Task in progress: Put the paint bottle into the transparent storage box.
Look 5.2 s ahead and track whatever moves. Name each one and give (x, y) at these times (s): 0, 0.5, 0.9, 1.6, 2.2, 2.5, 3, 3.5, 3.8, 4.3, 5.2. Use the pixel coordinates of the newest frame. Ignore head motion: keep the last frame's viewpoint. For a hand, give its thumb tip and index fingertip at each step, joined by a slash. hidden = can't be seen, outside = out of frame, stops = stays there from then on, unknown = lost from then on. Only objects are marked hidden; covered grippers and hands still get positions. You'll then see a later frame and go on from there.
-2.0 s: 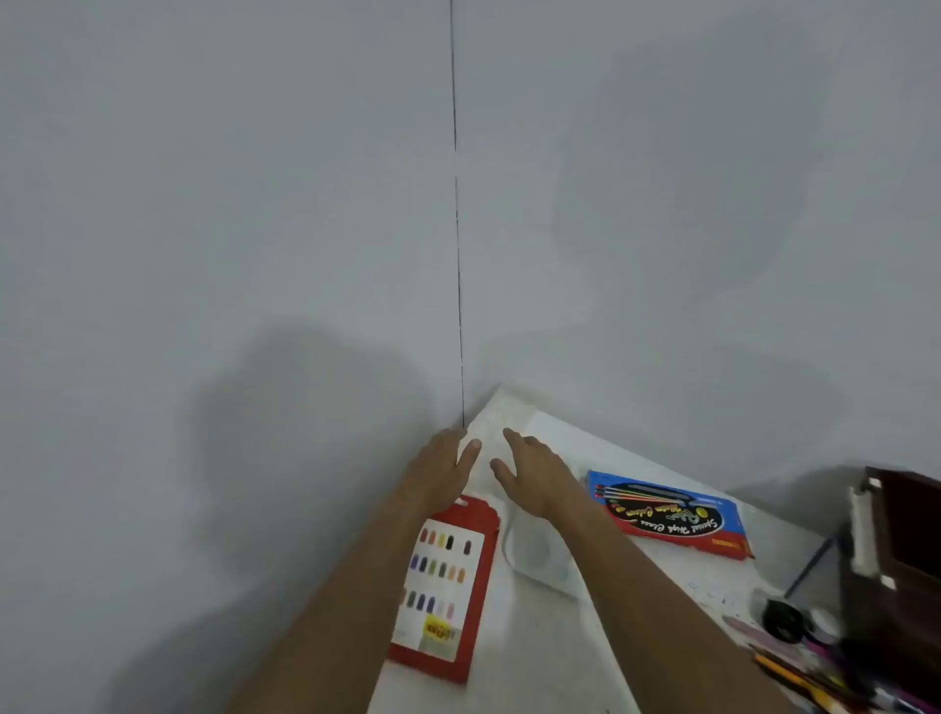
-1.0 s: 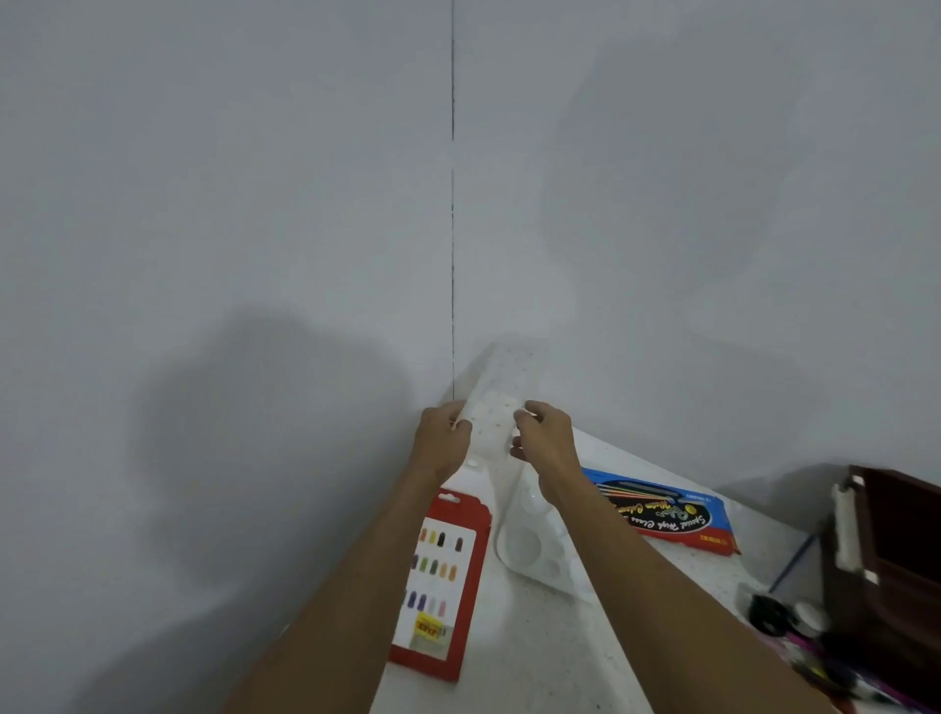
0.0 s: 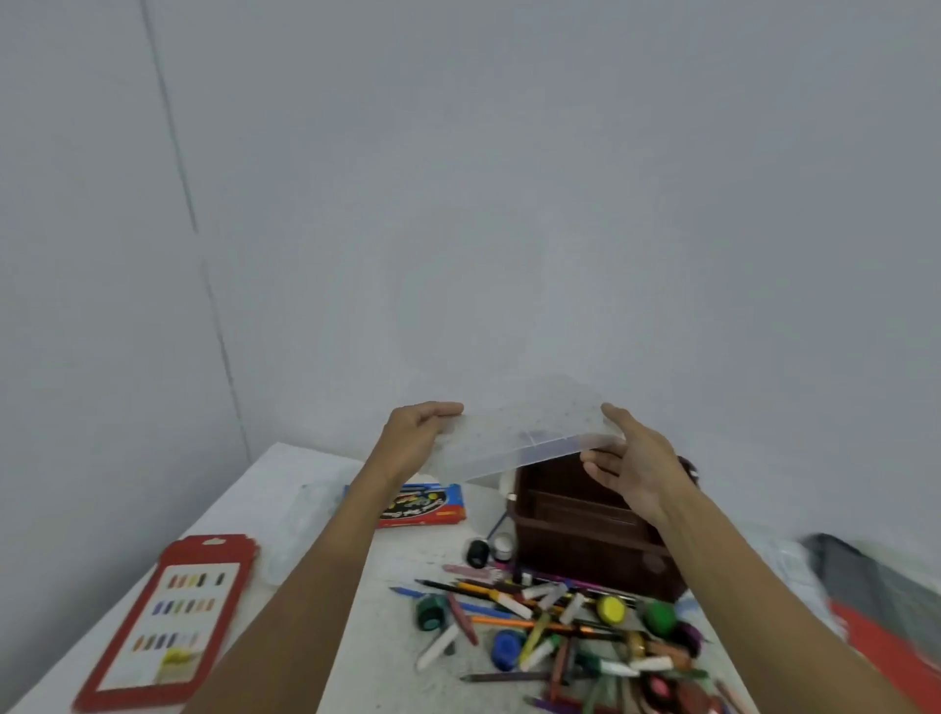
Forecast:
transparent compartment storage box: (522, 431) (672, 477) (706, 516) outside outside outside outside outside stops
brown paint bottle: (673, 660) (673, 660) (673, 660) (673, 660) (673, 660) (673, 660) (673, 660) (699, 702) (694, 703) outside outside
left hand: (436, 421)/(464, 409) (599, 441)/(589, 455) (611, 472)/(617, 479) (589, 678)/(587, 684) outside outside outside stops
right hand: (600, 404)/(595, 418) (795, 484)/(780, 487) (855, 539)/(840, 549) outside outside outside outside outside/(714, 710) outside/(714, 713) outside outside

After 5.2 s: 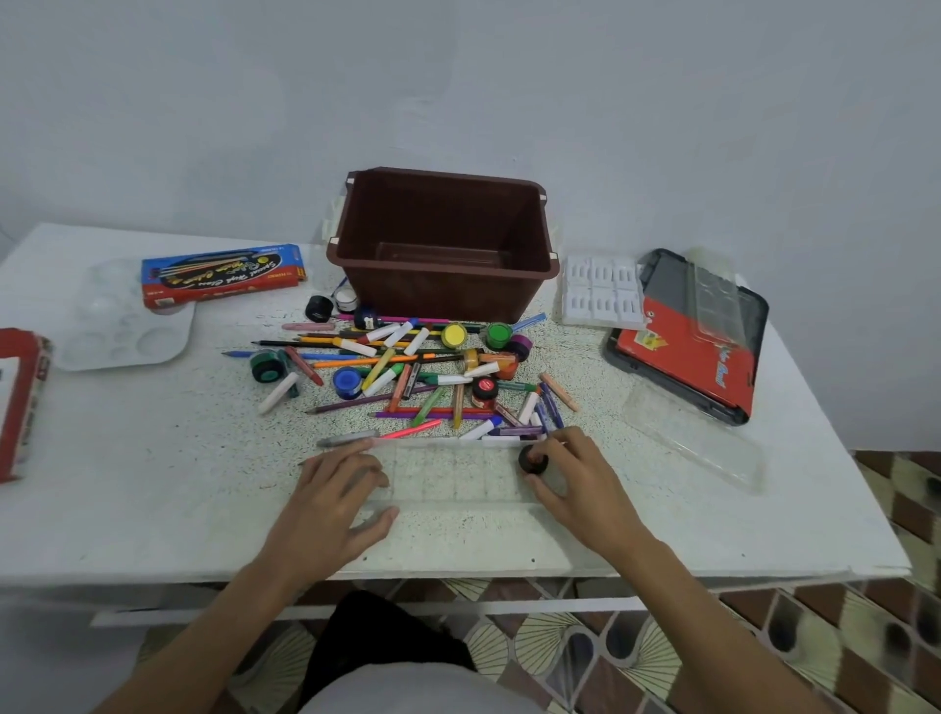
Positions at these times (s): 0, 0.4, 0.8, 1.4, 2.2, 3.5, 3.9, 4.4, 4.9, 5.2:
red paint bottle: (485, 389) (485, 389) (485, 386) (503, 391) (540, 482) (525, 473) stops
purple paint bottle: (519, 346) (519, 346) (519, 346) (519, 346) (519, 346) (519, 346) (517, 346) (544, 359) (510, 445) (502, 456)
right hand: (529, 476)/(531, 460) (523, 428)/(531, 436) (488, 398)/(501, 391) (499, 404)/(500, 375) (533, 501)/(542, 488) (530, 372)/(525, 359) (528, 359)/(513, 334) (553, 364)/(534, 347) (509, 461)/(497, 427) (506, 471)/(500, 449)

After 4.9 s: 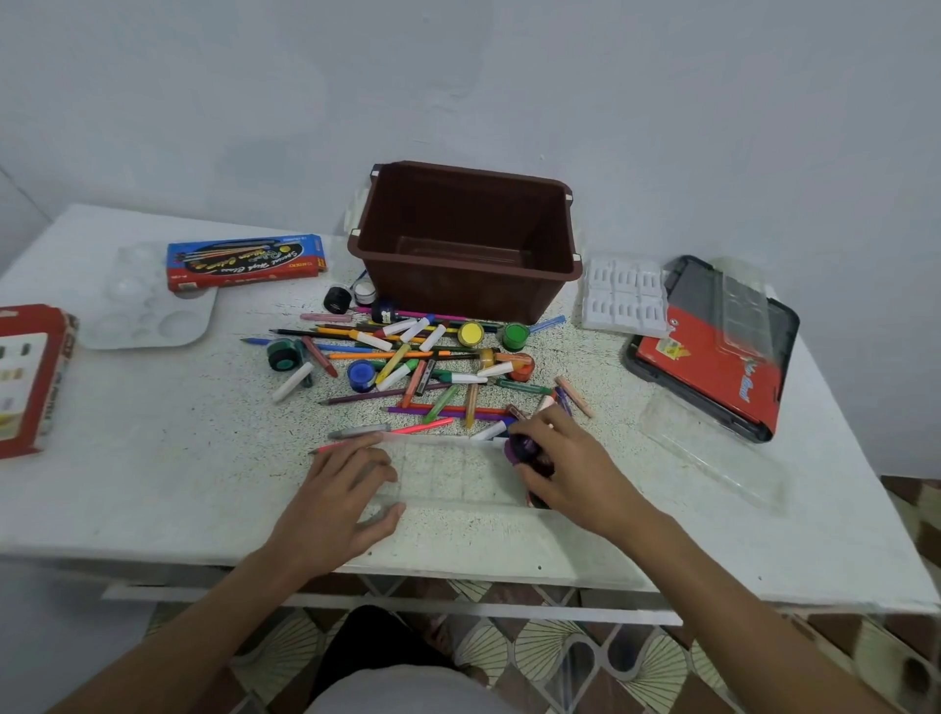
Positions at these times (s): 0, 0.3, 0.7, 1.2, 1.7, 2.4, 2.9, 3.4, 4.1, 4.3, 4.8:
orange paint bottle: (519, 367) (519, 367) (519, 367) (519, 367) (519, 364) (539, 371) (522, 456) (512, 474) stops
right hand: (520, 465)/(510, 430) (517, 476)/(511, 452) (512, 473)/(510, 453) (531, 372)/(528, 335) (522, 381)/(525, 355) (523, 387)/(535, 361) (518, 476)/(502, 441) (521, 486)/(498, 463) (518, 467)/(523, 464) (531, 409)/(530, 407) (528, 350)/(515, 319)

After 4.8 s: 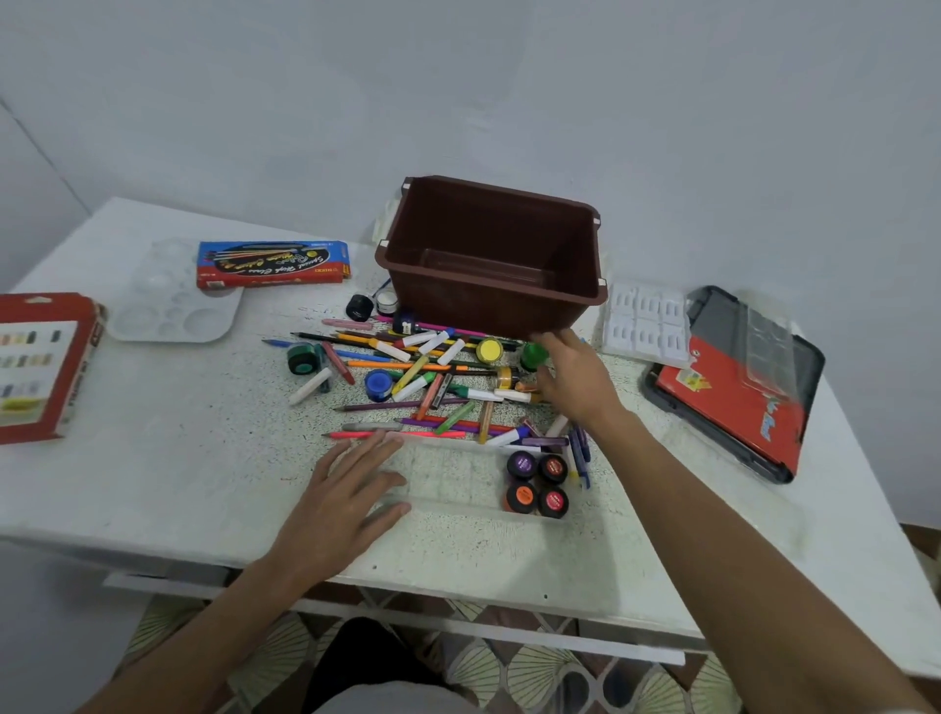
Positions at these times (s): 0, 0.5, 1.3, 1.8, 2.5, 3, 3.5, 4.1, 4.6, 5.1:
green paint bottle: (534, 355) (550, 357) (497, 463) (491, 464) stops
ochre paint bottle: (506, 378) (506, 378) (506, 378) (506, 378) (506, 376) (507, 378) (491, 428) (484, 487) stops
right hand: (546, 371)/(534, 339) (542, 375)/(549, 346) (494, 492)/(496, 453) (489, 480)/(496, 469) (509, 374)/(507, 359) (507, 391)/(502, 366) (487, 443)/(483, 414) (484, 505)/(492, 494) (483, 504)/(494, 501) (508, 421)/(508, 421)

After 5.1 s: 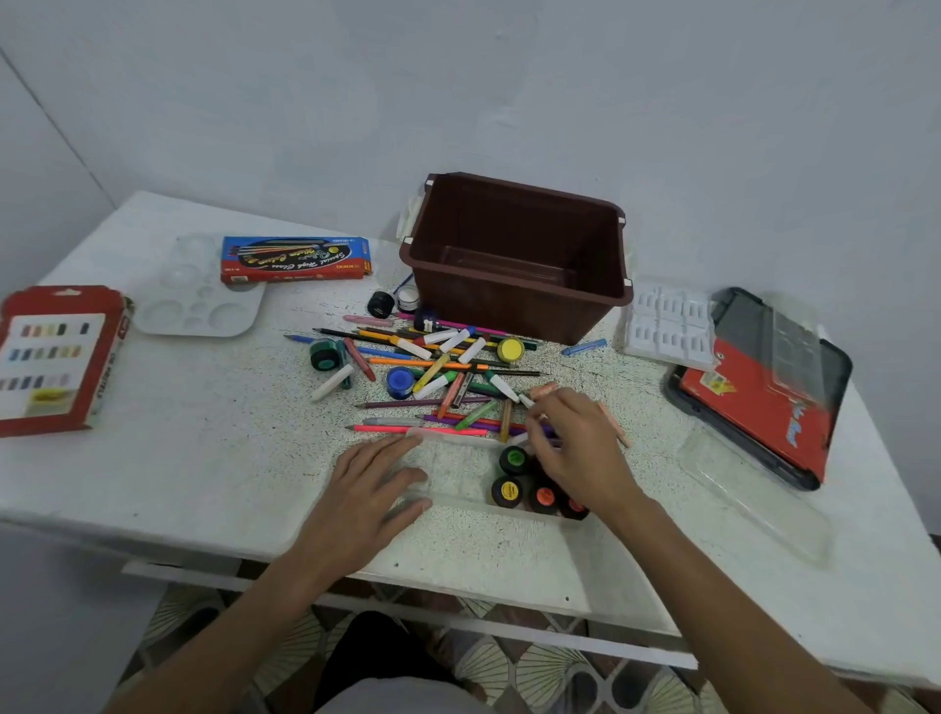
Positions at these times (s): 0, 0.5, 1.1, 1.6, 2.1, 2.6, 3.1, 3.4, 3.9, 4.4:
yellow paint bottle: (510, 350) (509, 350) (520, 377) (481, 451) stops
blue paint bottle: (400, 381) (400, 381) (400, 381) (400, 381) (400, 381) (400, 381) (400, 381) (400, 382) (394, 382) (444, 462)
left hand: (425, 502)/(421, 482) (425, 500)/(420, 483) (424, 501)/(420, 481) (425, 501)/(421, 480) (425, 500)/(420, 480) (426, 499)/(421, 479) (406, 457)/(406, 441) (406, 399)/(400, 360) (406, 396)/(397, 363) (444, 484)/(450, 462)
right hand: (532, 421)/(531, 421) (512, 361)/(505, 326) (509, 389)/(508, 355) (473, 474)/(486, 446) (478, 475)/(486, 450) (489, 508)/(511, 439) stops

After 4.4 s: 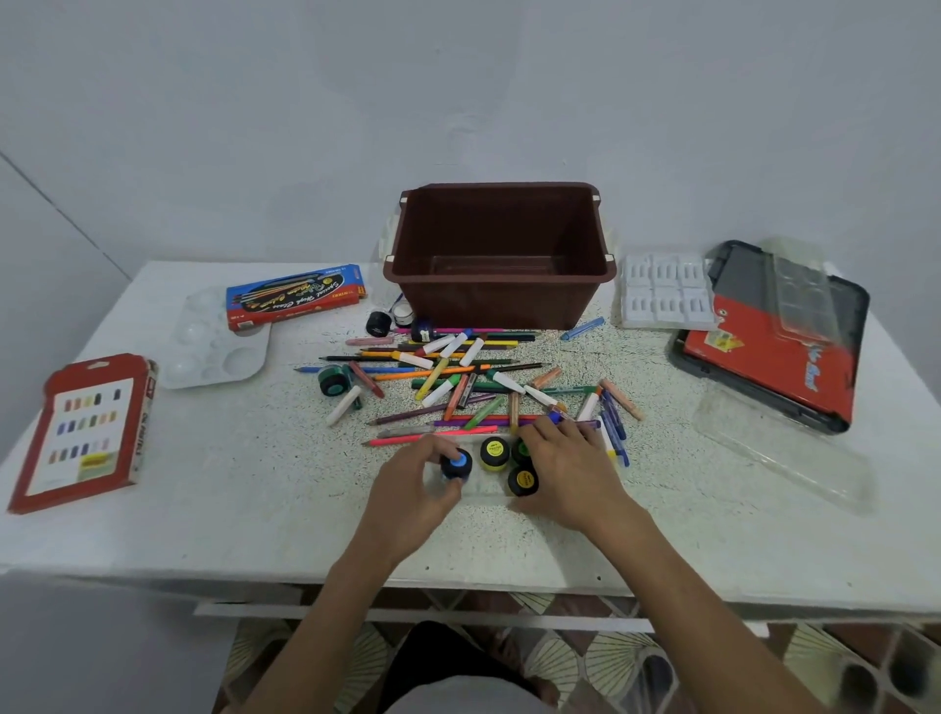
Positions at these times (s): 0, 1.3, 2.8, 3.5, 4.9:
blue paint bottle: (456, 464) (493, 481) stops
dark teal paint bottle: (334, 381) (334, 381) (456, 459) (464, 450) (464, 451)
left hand: (459, 485)/(460, 462) (393, 432)/(399, 420) (468, 469)/(474, 439) (467, 450)/(465, 422) (388, 339)/(381, 306)

